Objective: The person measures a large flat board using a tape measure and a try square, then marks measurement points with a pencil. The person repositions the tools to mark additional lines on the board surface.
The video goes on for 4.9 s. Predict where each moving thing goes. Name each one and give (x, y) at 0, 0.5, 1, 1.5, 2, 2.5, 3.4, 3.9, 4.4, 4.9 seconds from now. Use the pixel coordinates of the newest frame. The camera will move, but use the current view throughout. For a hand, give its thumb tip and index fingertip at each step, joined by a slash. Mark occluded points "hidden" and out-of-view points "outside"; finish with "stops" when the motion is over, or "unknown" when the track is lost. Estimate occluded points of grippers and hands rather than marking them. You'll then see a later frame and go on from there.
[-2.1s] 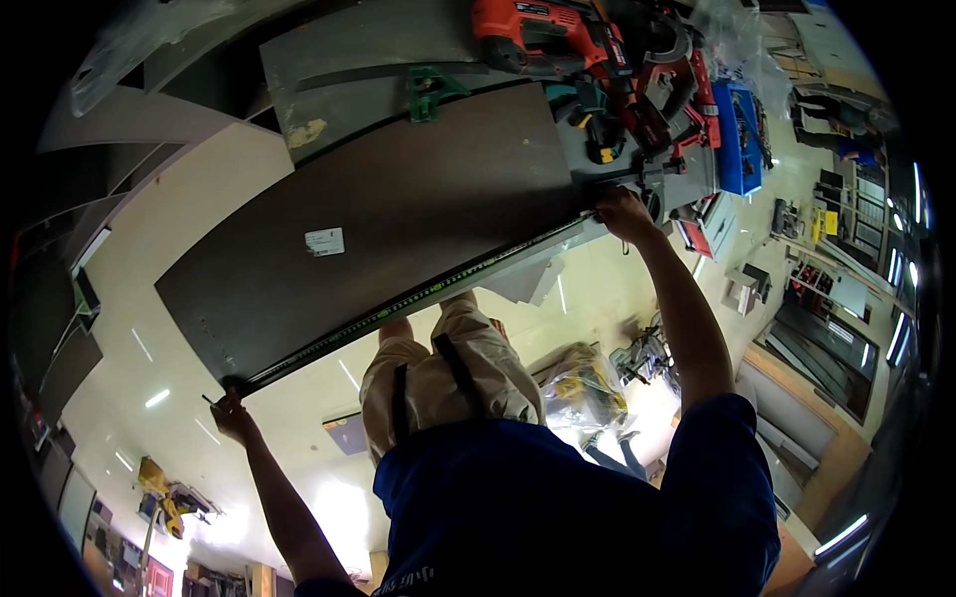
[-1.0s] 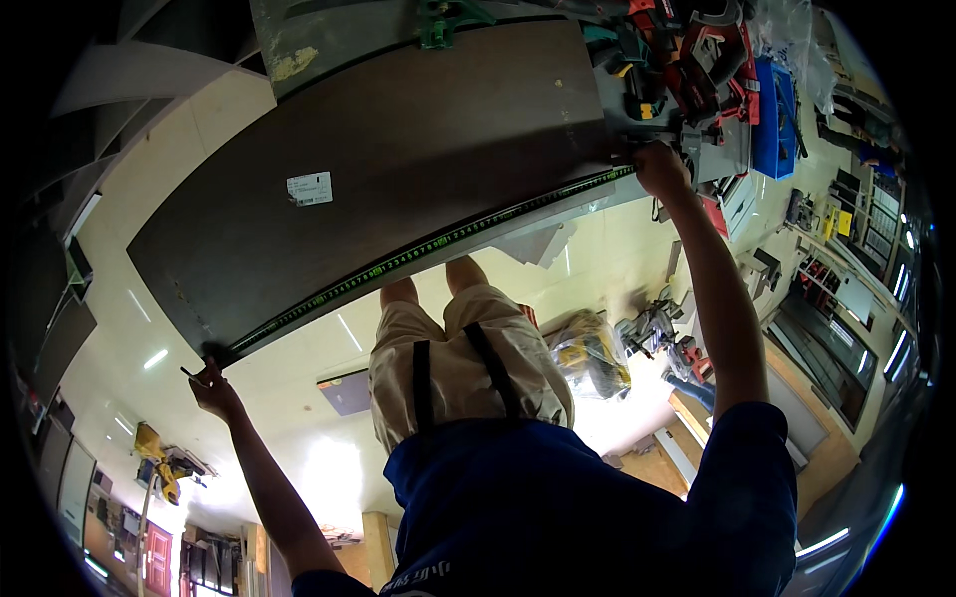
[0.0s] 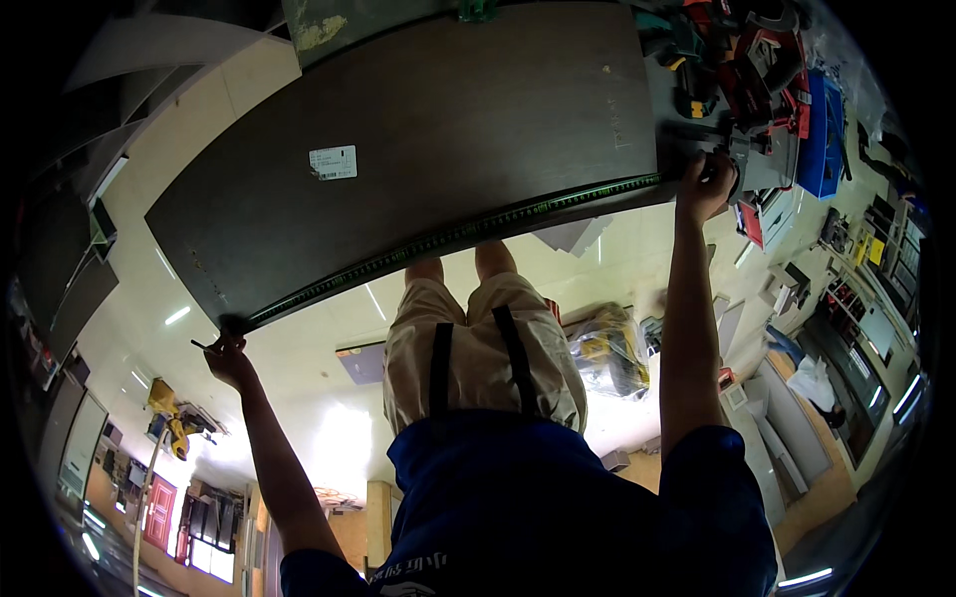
pencil: (202, 346) (196, 347) (199, 345) (201, 345) (209, 343) (223, 332) (331, 219) (626, 200) (628, 199) (621, 190)
left hand: (223, 327)/(224, 335) (219, 329)/(221, 337) (220, 327)/(222, 336) (223, 330)/(222, 334) (230, 326)/(231, 330) (237, 319)/(238, 335) (236, 317)/(241, 312) (216, 320)/(224, 314) (231, 320)/(235, 309) (227, 327)/(233, 319)
right hand: (701, 151)/(710, 157) (705, 161)/(713, 153) (698, 159)/(713, 151) (698, 161)/(720, 153) (679, 188)/(712, 183) (300, 285)/(296, 275) (319, 191)/(334, 207) (606, 203)/(606, 191) (613, 212)/(608, 200) (607, 218)/(597, 195)

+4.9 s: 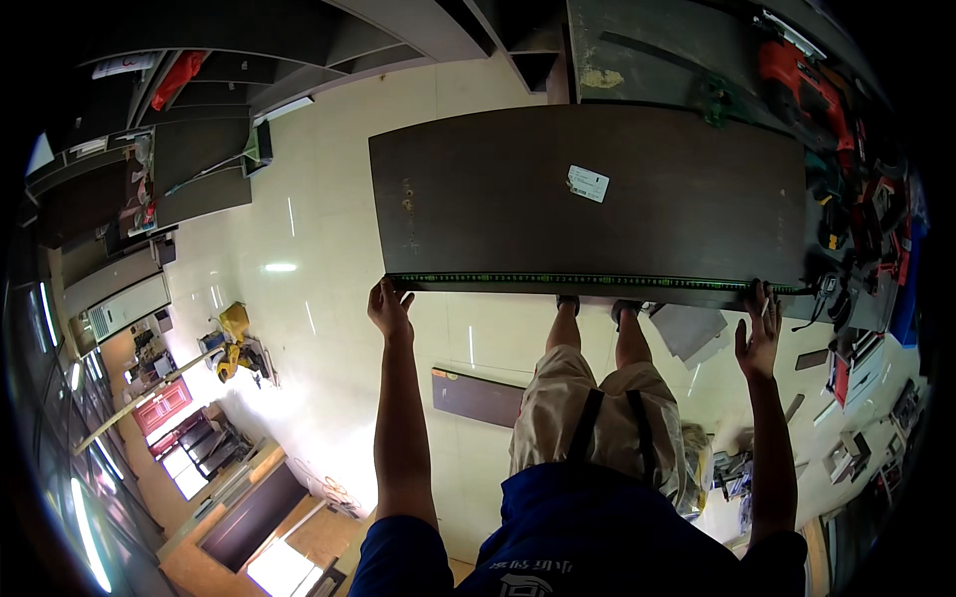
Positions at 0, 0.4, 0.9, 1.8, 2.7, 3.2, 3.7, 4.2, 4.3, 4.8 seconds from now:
pencil: (766, 298) (766, 301) (769, 305) (741, 326) (729, 324) stops
left hand: (383, 279)/(390, 276) (387, 278)/(392, 276) (390, 275)/(396, 274) (371, 278)/(377, 277) (365, 280)/(370, 278) (364, 280)/(369, 277) (363, 279)/(367, 276) stops
right hand: (749, 321)/(748, 298) (749, 322)/(748, 299) (752, 327)/(751, 304) (725, 310)/(725, 300) (717, 309)/(727, 310) (717, 309)/(728, 310) (716, 314)/(726, 313) stops

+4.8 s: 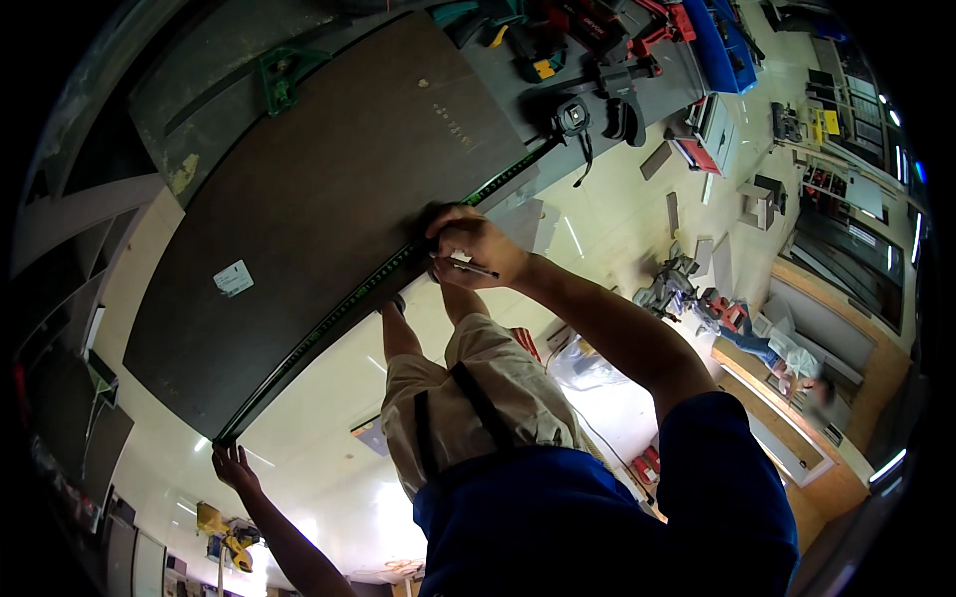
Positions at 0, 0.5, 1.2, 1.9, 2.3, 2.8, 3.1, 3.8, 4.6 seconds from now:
pencil: (468, 266) (482, 258) (491, 255) (477, 256) stops
right hand: (442, 266)/(451, 257) (459, 255)/(457, 246) (463, 242)/(463, 240) (453, 254)/(458, 247) (448, 256)/(455, 246) stops

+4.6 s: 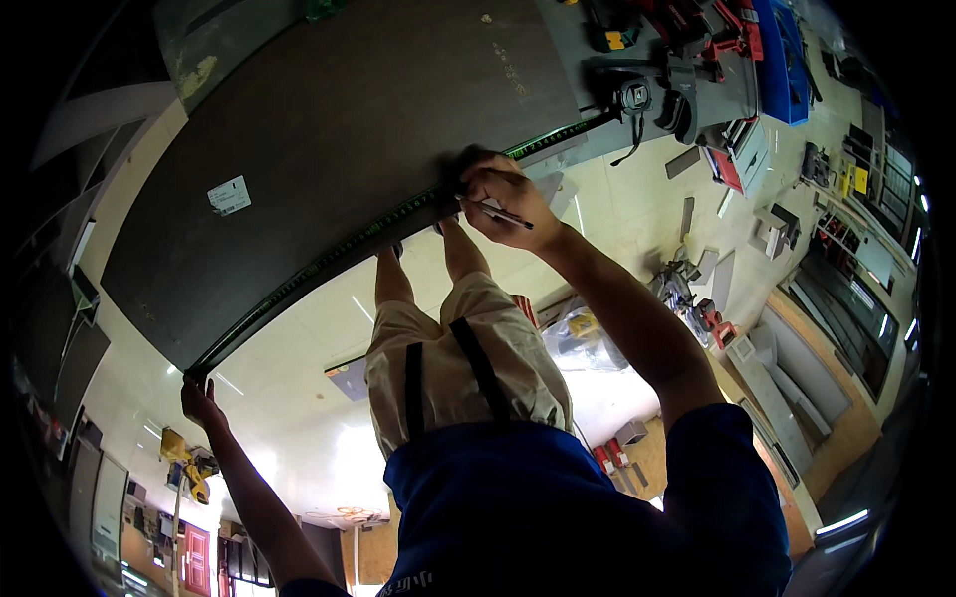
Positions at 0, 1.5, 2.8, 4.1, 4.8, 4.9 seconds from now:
tape measure with green blade: (633, 96) (633, 96) (582, 54) (312, 459) (283, 475) (300, 476)
pencil: (497, 212) (497, 211) (635, 111) (258, 484) (678, 333) (730, 296)
left hand: (185, 375)/(189, 371) (185, 375)/(190, 370) (205, 310)/(199, 294) (333, 442)/(318, 438) (304, 451)/(293, 446) (309, 462)/(306, 451)
right hand: (470, 207)/(481, 204) (472, 205)/(481, 204) (615, 82)/(620, 69) (209, 485)/(174, 432) (717, 334)/(712, 302) (782, 299)/(769, 264)

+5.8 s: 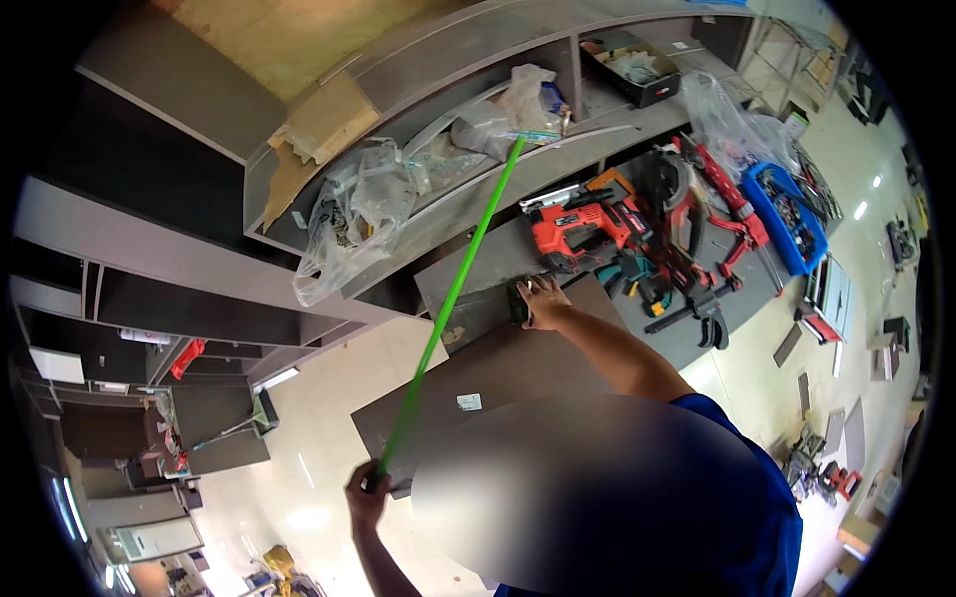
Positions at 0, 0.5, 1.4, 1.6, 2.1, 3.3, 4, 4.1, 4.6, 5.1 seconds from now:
tape measure with green blade: (375, 478) (317, 407) (437, 301) (456, 297) (461, 308) (455, 302) stops
pencil: (529, 287) (518, 275) (606, 455) (611, 453) (594, 410) (630, 401) (618, 418) (623, 413) stops
green try square with steel ruler: (517, 301) (508, 292) (601, 428) (603, 426) (585, 382) (549, 396) (541, 402) (540, 404) (546, 398) (547, 394)
left hand: (388, 477)/(376, 462) (330, 403)/(321, 386) (448, 307)/(438, 288) (472, 301)/(464, 284) (470, 310)/(466, 290) (545, 417)/(537, 385) (540, 409)/(535, 395) (538, 411)/(534, 398) (545, 405)/(539, 393) (547, 400)/(541, 389)
right hand: (526, 324)/(521, 282) (519, 322)/(512, 278) (589, 460)/(618, 426) (586, 459)/(616, 427) (574, 416)/(600, 383) (603, 414)/(610, 394) (587, 435)/(597, 417) (589, 432)/(598, 413) (594, 442)/(610, 415) (595, 439)/(606, 419)

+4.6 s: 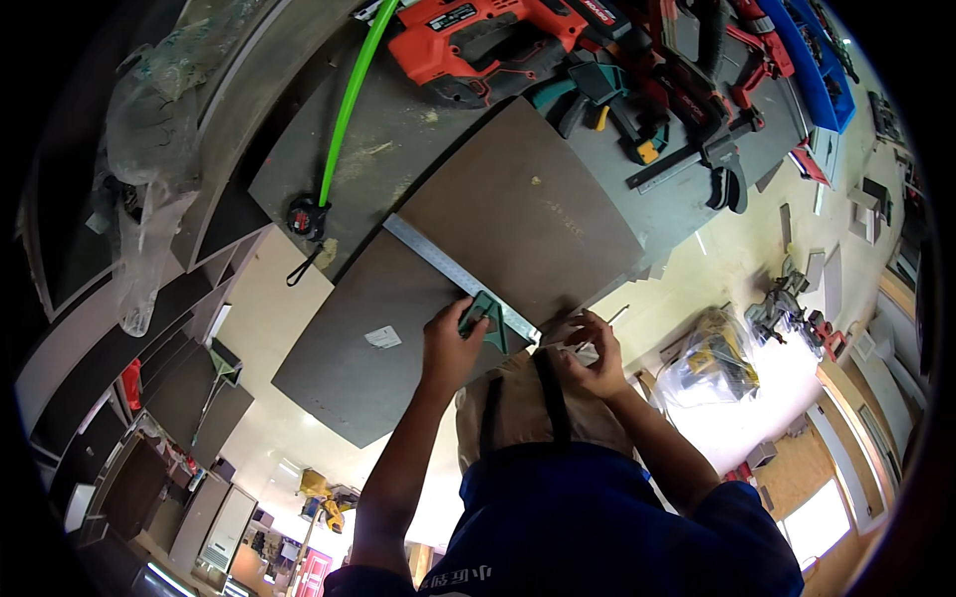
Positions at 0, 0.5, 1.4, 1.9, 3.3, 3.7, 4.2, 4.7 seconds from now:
pencil: (609, 321) (606, 315) (526, 353) (521, 374) (439, 384) (481, 341) (512, 319) (490, 342)
green try square with steel ruler: (484, 309) (483, 306) (466, 375) (465, 406) (488, 454) (524, 432) (533, 419) (511, 424)
left hand: (485, 321)/(472, 302) (485, 316)/(473, 297) (472, 389)/(474, 386) (473, 411)/(483, 408) (498, 461)/(507, 457) (535, 435)/(535, 440) (548, 430)/(548, 431) (515, 435)/(519, 436)
right hand: (565, 354)/(582, 314) (566, 349)/(576, 319) (517, 390)/(522, 403) (513, 413)/(516, 420) (432, 412)/(422, 414) (466, 374)/(460, 387) (481, 356)/(466, 366) (469, 381)/(455, 386)

